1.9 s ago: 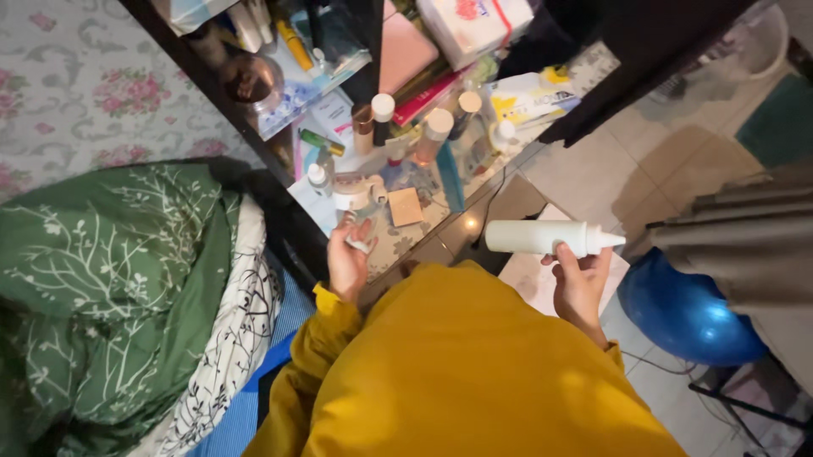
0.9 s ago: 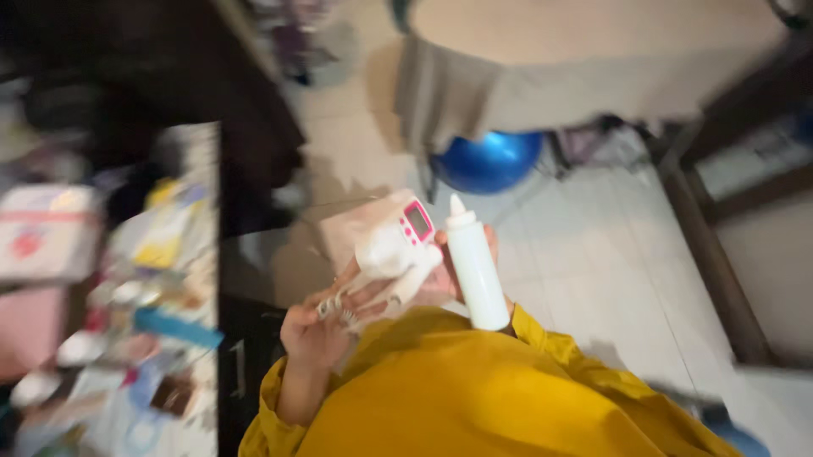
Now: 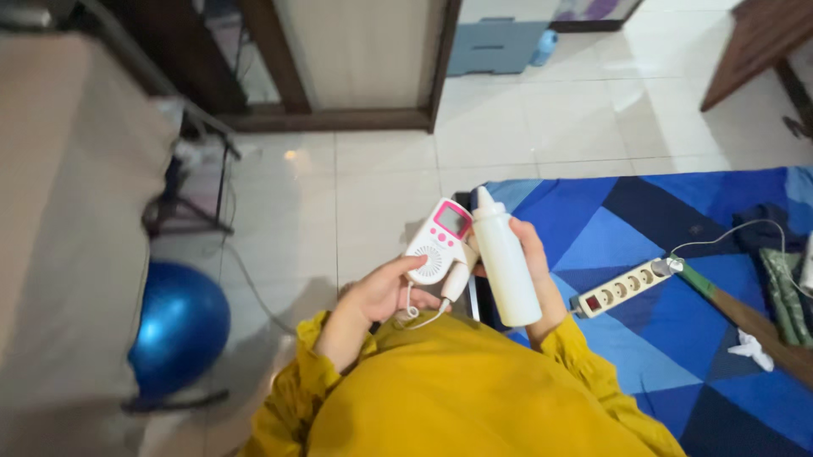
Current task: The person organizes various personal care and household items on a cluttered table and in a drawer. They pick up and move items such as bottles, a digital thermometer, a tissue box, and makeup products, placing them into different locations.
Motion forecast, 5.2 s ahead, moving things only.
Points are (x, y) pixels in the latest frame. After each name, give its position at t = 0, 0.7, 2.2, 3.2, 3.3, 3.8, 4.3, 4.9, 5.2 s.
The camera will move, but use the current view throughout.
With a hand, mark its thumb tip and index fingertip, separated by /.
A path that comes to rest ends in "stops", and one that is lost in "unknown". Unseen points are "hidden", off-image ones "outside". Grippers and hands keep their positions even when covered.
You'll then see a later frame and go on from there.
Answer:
white and pink fetal doppler: (440, 242) (485, 120) (651, 31) (534, 23) (513, 27) (371, 23) (303, 3) outside outside
white squeeze bottle of gel: (506, 264) (589, 135) (648, 113) (555, 111) (537, 112) (439, 78) (330, 26) outside outside
small white plastic drawer: hidden hidden outside (362, 43) (351, 47) (332, 48) (335, 70) (350, 65) (326, 30)
left hand: (423, 254)/(447, 262) (464, 127)/(489, 133) (623, 65)/(633, 55) (367, 53)/(368, 55) (349, 58)/(357, 65) (346, 88)/(352, 96) (351, 104)/(357, 107) (359, 99)/(372, 95) (371, 97)/(374, 87)
right hand: (514, 218)/(475, 226) (624, 119)/(572, 109) (672, 113)/(636, 96) (601, 117)/(574, 100) (581, 117)/(548, 107) (463, 54)/(439, 55) outside outside (377, 49)/(352, 21)

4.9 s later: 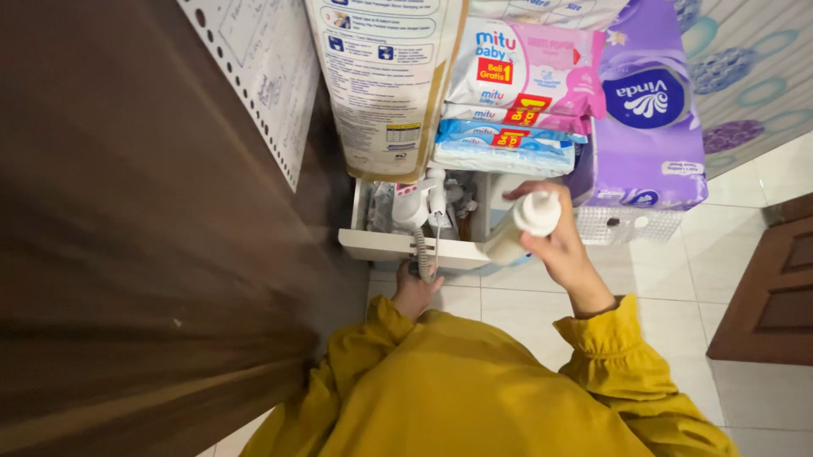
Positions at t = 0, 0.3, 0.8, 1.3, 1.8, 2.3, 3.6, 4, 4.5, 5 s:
white and pink fetal doppler: (412, 203) (412, 203) (412, 203) (408, 189) (393, 199) (393, 222) hidden hidden hidden hidden
white squeeze bottle of gel: (521, 226) (459, 214) (449, 196) (444, 189) (458, 200) (458, 200) hidden hidden hidden hidden
small white plastic drawer: (414, 241) (413, 233) (400, 237) (400, 237) (416, 234) (414, 248) (422, 285) (422, 285) hidden hidden
left hand: (412, 260)/(424, 256) (441, 276)/(440, 262) (409, 268)/(408, 278) (420, 231)/(415, 209) (402, 219)/(401, 206) (393, 278)/(378, 274) (431, 414)/(427, 401) outside outside outside
right hand: (522, 235)/(530, 190) (479, 262)/(459, 243) (459, 228)/(439, 210) (455, 242)/(443, 229) (477, 268)/(474, 236) (466, 265)/(491, 264) (434, 412)/(413, 400) outside outside outside

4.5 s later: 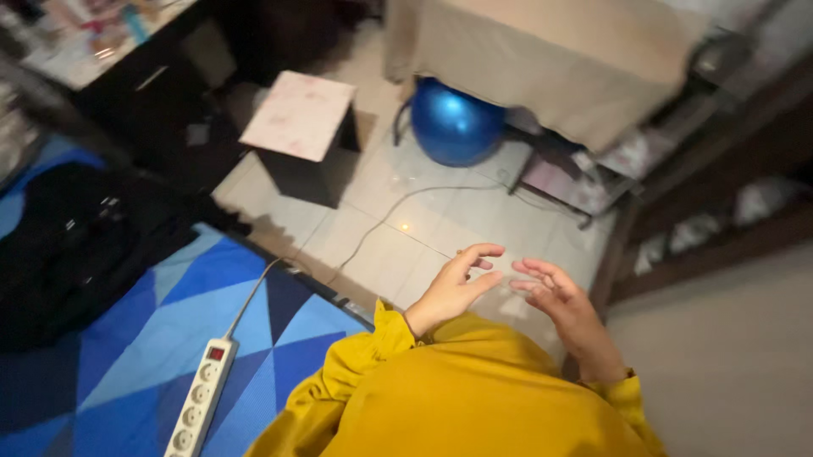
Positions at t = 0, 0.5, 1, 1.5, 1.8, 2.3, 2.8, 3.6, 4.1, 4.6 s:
left hand: (500, 278)/(502, 252) (405, 215)/(395, 199) (295, 216)/(294, 210) (80, 235)/(83, 228) outside outside outside outside outside outside
right hand: (538, 289)/(527, 265) (464, 179)/(443, 165) (319, 172)/(303, 176) (158, 151)/(150, 155) (59, 112)/(56, 119) outside outside outside outside outside

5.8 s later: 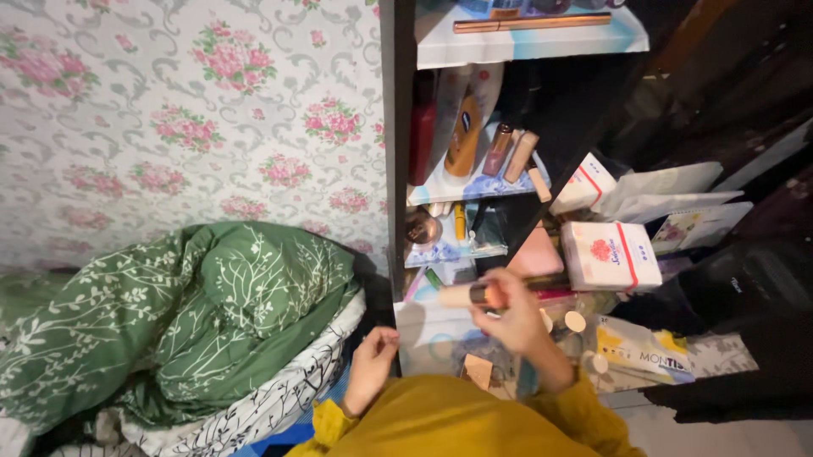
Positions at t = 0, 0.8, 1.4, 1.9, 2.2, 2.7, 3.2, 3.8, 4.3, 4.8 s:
foundation bottle with rose-gold cap: (473, 296) (610, 268) (626, 279) (644, 296) (676, 239) (550, 100) (528, 108) (526, 97) (525, 100) (540, 100)
mauve liquid makeup bottle: (497, 150) (497, 150) (510, 145) (503, 132) (501, 129) (495, 136) (495, 136) (499, 135) (493, 133) (495, 150)
left hand: (396, 341)/(395, 335) (472, 176)/(478, 135) (515, 178)/(501, 144) (502, 157)/(492, 141) (495, 158)/(492, 148) (501, 234)/(508, 207) (497, 230)/(501, 200) (507, 183)/(506, 150) (509, 181)/(498, 150) (506, 218)/(507, 193)
right hand: (474, 308)/(488, 276) (622, 287)/(698, 252) (636, 296)/(716, 268) (660, 312)/(743, 287) (675, 263)/(800, 250) (536, 118)/(599, 68) (519, 114)/(563, 61) (517, 88)/(552, 61) (507, 98)/(556, 54) (512, 150)/(523, 135)

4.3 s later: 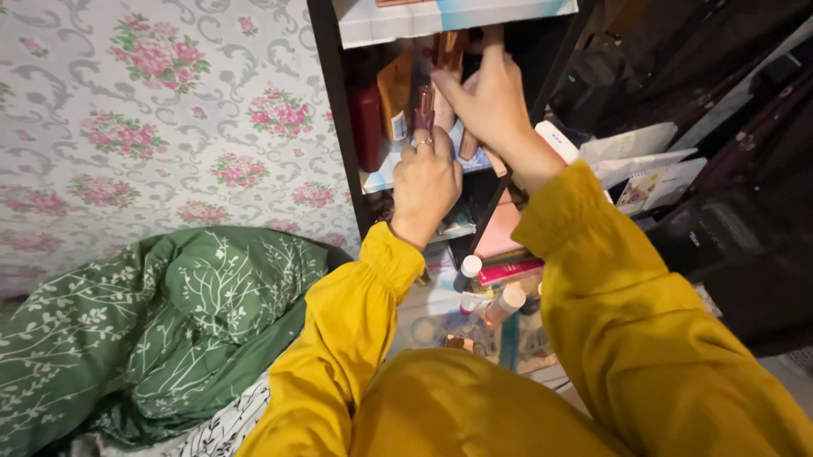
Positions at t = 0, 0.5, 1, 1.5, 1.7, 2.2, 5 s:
beige concealer tube: (469, 142) (452, 135) (444, 124) (436, 139) stops
left hand: (450, 159)/(435, 129) (449, 196)/(446, 171) (448, 207)/(445, 181) (405, 284)/(406, 269) (398, 302)/(402, 290) (387, 303)/(391, 292) (437, 308)/(443, 294)
right hand: (435, 76)/(476, 26) (444, 128)/(453, 112) (435, 129)/(438, 92) (496, 294)/(497, 259) (491, 310)/(494, 284) (502, 314)/(509, 287) unknown

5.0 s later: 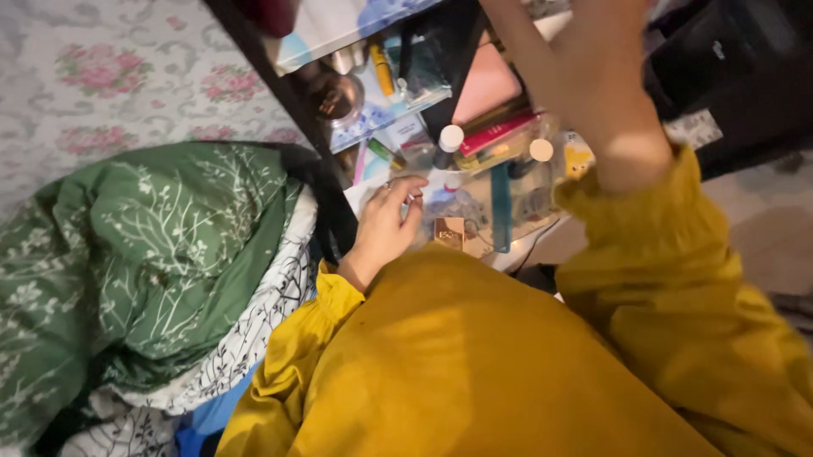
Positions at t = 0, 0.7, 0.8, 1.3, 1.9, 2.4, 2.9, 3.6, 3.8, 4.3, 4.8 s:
yellowish oil bottle with white cap: hidden (555, 203) (557, 203) (423, 199) (398, 181) (394, 136) hidden hidden hidden hidden hidden
small green tube with gold cap: (386, 154) (386, 154) (386, 154) (386, 154) (386, 154) (386, 154) (386, 154) (385, 169) (402, 122) (359, 68) (361, 68)
left hand: (415, 203)/(420, 185) (430, 202)/(435, 185) (424, 206)/(428, 190) (420, 236)/(396, 184) (365, 226)/(353, 201) (345, 249)/(344, 239) (341, 251)/(341, 241) (348, 241)/(349, 229) (363, 230)/(363, 218) (375, 230)/(375, 217) (376, 229)/(377, 216)

